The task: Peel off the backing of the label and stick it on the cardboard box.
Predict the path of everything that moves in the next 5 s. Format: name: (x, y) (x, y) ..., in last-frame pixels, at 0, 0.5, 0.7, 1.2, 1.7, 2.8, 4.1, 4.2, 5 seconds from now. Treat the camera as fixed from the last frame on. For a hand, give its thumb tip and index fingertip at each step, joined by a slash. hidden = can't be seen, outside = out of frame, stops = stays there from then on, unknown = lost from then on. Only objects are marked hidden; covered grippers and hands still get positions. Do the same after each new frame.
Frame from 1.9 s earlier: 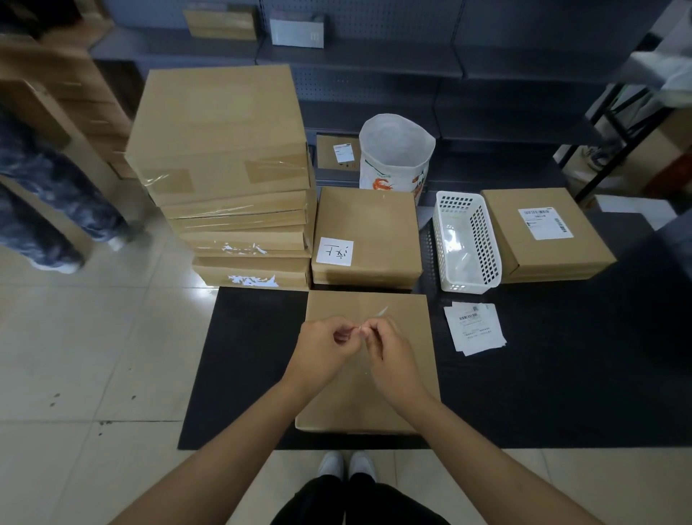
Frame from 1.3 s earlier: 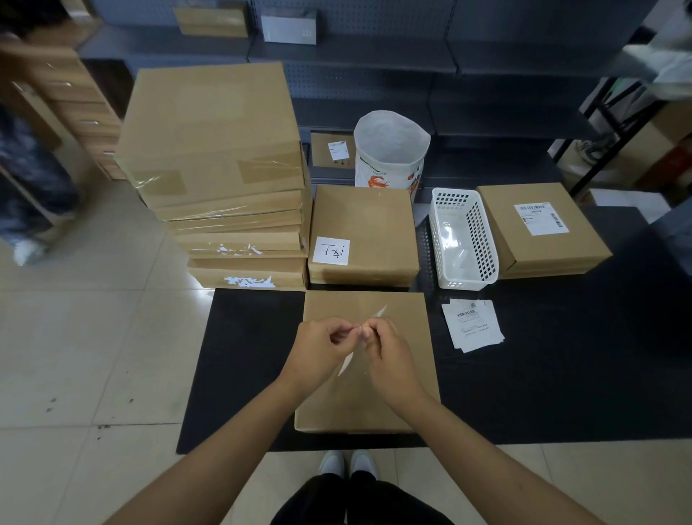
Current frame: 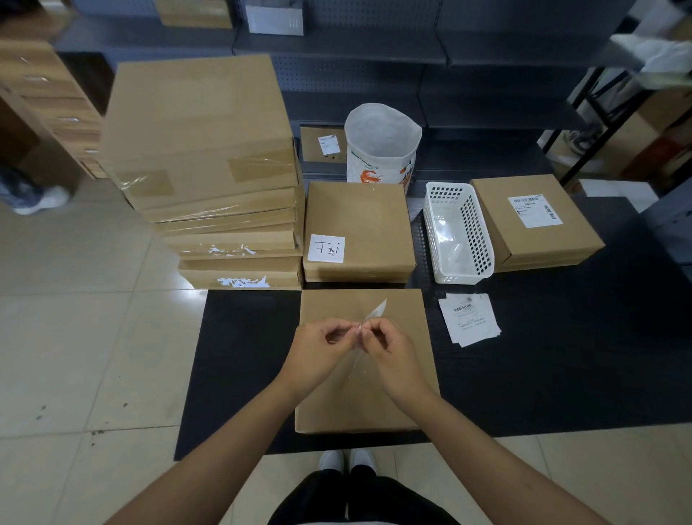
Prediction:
white shipping label: (365, 327) (368, 326) (370, 324) (380, 298) (395, 242) (463, 225) (368, 329) (370, 334) (367, 351)
glossy label backing sheet: hidden hidden hidden (403, 305) (451, 277) (460, 251) stops
left hand: (358, 331)/(363, 324) (354, 324)/(362, 323) (362, 327)/(365, 322) (352, 289)/(360, 286) (357, 236)/(361, 233) (428, 239)/(436, 238) (336, 318)/(335, 328) (339, 324)/(336, 337) (342, 356)/(327, 354)
right hand: (361, 329)/(356, 334) (362, 327)/(360, 335) (365, 326)/(361, 332) (421, 314)/(414, 305) (482, 286)/(476, 276) (484, 244)/(491, 227) (394, 316)/(387, 322) (397, 321)/(394, 328) (387, 345)/(395, 346)

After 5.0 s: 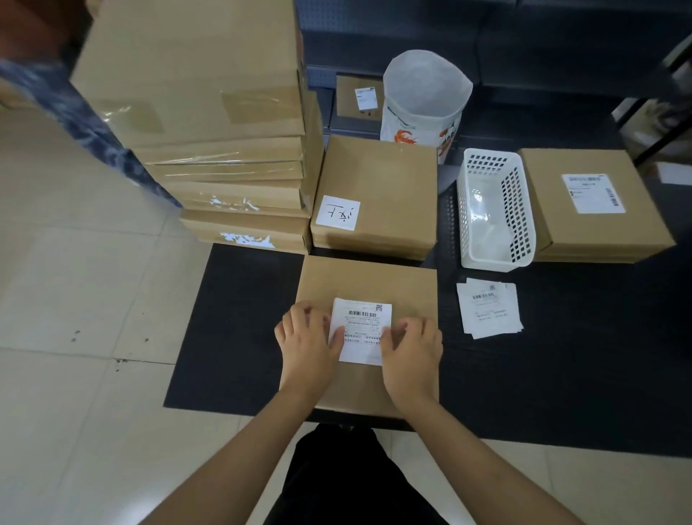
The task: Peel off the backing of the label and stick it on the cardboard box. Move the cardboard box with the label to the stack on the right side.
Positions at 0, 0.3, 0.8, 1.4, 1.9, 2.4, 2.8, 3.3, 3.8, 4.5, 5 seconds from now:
plain cardboard box with red side sticker: (365, 336) (365, 336) (365, 336) (365, 336) (365, 336) (365, 336) (365, 336) (365, 336) (365, 336) (372, 324) (462, 315)
white shipping label: (361, 331) (360, 328) (358, 327) (357, 329) (359, 330) (362, 331) (362, 331) (362, 331) (362, 331) (370, 321) (471, 310)
left hand: (338, 331)/(321, 328) (359, 332)/(358, 308) (348, 335)/(349, 304) (340, 336)/(335, 302) (351, 360)/(339, 326) (348, 363)/(332, 325) (360, 394)/(350, 353) (339, 382)/(331, 348) (321, 339)/(279, 315) (317, 335)/(296, 317) (407, 311)/(387, 287)
right hand: (387, 326)/(396, 329) (362, 335)/(364, 299) (365, 332)/(370, 308) (372, 335)/(383, 304) (372, 350)/(378, 325) (376, 351)/(390, 320) (358, 384)/(365, 348) (370, 383)/(393, 347) (419, 355)/(454, 337) (423, 350)/(453, 341) (526, 348)/(554, 348)

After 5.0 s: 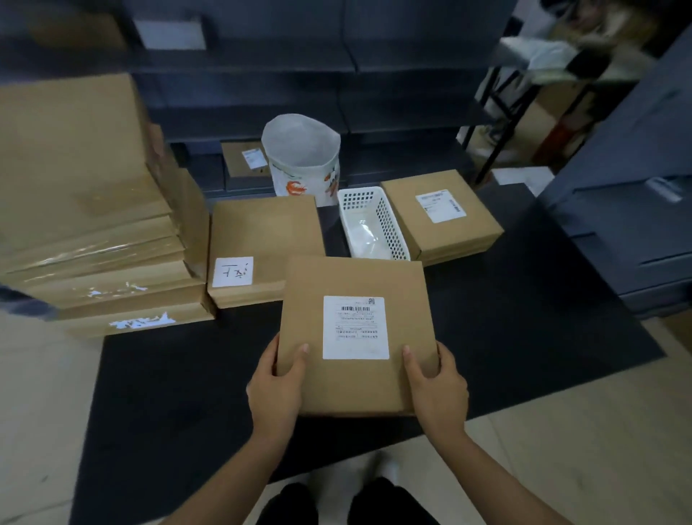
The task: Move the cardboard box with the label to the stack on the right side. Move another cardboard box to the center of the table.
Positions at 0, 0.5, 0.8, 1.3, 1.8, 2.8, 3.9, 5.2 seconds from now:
plain cardboard box with red side sticker: (357, 332) (513, 298) (505, 240) (462, 177) (453, 184) stops
cardboard box with handwritten sticker: (265, 245) (265, 245) (265, 245) (265, 245) (265, 245) (265, 245) (265, 245) (285, 280)
white shipping label: (356, 327) (514, 293) (507, 235) (464, 169) (454, 177) stops
left hand: (305, 344)/(285, 328) (473, 309)/(439, 301) (473, 249)/(443, 246) (439, 179)/(422, 185) (433, 187)/(417, 193) (429, 192)/(416, 180) (225, 292)/(220, 275) (243, 314)/(222, 304)
right hand: (408, 344)/(434, 337) (563, 304)/(570, 300) (551, 243)/(555, 243) (499, 172)/(503, 178) (490, 177)/(495, 181) (477, 185)/(467, 173) (297, 274)/(292, 256) (332, 311)/(346, 297)

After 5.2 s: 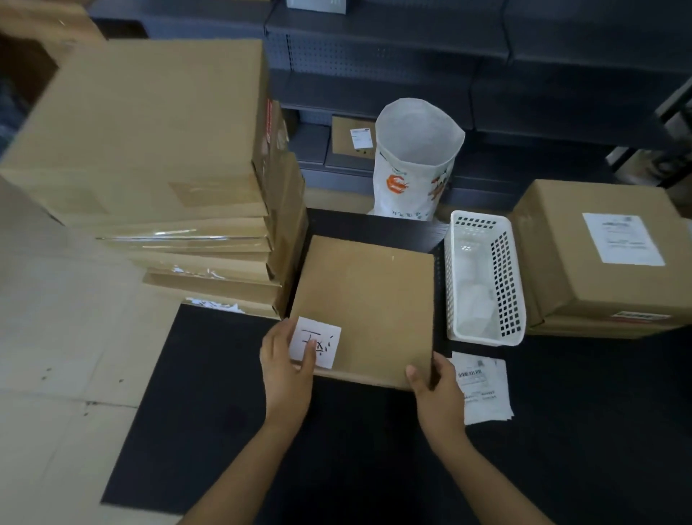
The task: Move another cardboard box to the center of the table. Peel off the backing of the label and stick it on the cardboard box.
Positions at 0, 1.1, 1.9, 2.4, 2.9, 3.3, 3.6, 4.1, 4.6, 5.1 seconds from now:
cardboard box with handwritten sticker: (364, 308) (351, 402) stops
white shipping label: (483, 388) (483, 388) (483, 388) (476, 391) (491, 377) (467, 345) (384, 344) (302, 342) (311, 356) (323, 360)
left hand: (310, 340)/(291, 320) (286, 455)/(268, 431) (401, 409)/(406, 388) (467, 399)/(465, 386) (491, 387)/(490, 372) (502, 364)/(499, 345) (392, 360)/(394, 344) (288, 362)/(294, 346) (297, 372)/(303, 356) (312, 377)/(321, 363)
right hand: (410, 367)/(429, 351) (411, 465)/(430, 438) (493, 419)/(504, 409) (506, 410)/(515, 400) (528, 389)/(528, 390) (505, 349)/(493, 349) (411, 351)/(389, 346) (306, 357)/(292, 356) (316, 368)/(303, 366) (333, 367)/(315, 373)

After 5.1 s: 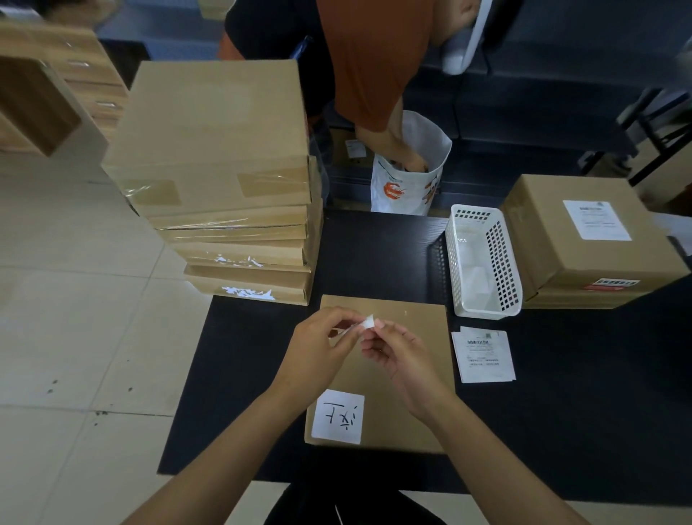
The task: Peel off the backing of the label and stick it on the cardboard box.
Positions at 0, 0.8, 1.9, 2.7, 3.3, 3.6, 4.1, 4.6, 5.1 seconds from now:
white shipping label: (361, 325) (368, 327) (359, 308) (400, 276) (409, 288) (402, 283) (367, 305) (375, 351) (381, 353)
glossy label backing sheet: hidden hidden (421, 314) (497, 275) (478, 275) stops
left hand: (362, 329)/(368, 318) (367, 331)/(370, 320) (322, 299)/(328, 297) (390, 276)/(396, 275) (397, 287)/(407, 287) (389, 284)/(399, 283) (376, 338)/(372, 324) (344, 340)/(342, 353) (358, 345)/(350, 351)
right hand: (376, 323)/(362, 328) (378, 330)/(370, 333) (447, 323)/(446, 319) (506, 287)/(506, 279) (480, 272)/(475, 267) (438, 279)/(436, 273) (379, 306)/(375, 306) (393, 347)/(388, 348) (401, 345)/(407, 359)

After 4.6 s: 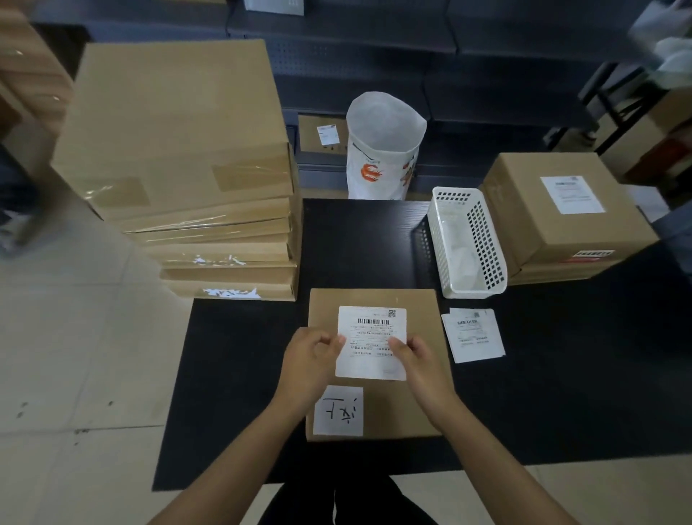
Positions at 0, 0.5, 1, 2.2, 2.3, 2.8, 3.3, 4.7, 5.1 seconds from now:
white shipping label: (371, 342) (377, 342) (376, 344) (380, 345) stops
left hand: (339, 334)/(339, 348) (353, 337)/(345, 344) (351, 343)/(343, 352) (341, 339)/(334, 313) (341, 340)/(334, 314) (374, 350)/(370, 319) (376, 373)/(368, 346) (376, 392)/(355, 362) (339, 378)/(303, 350)
right hand: (390, 337)/(385, 338) (396, 333)/(402, 346) (391, 337)/(402, 348) (388, 346)/(393, 317) (396, 343)/(404, 315) (395, 345)/(399, 314) (388, 376)/(402, 344) (390, 400)/(412, 362) (435, 379)/(458, 367)

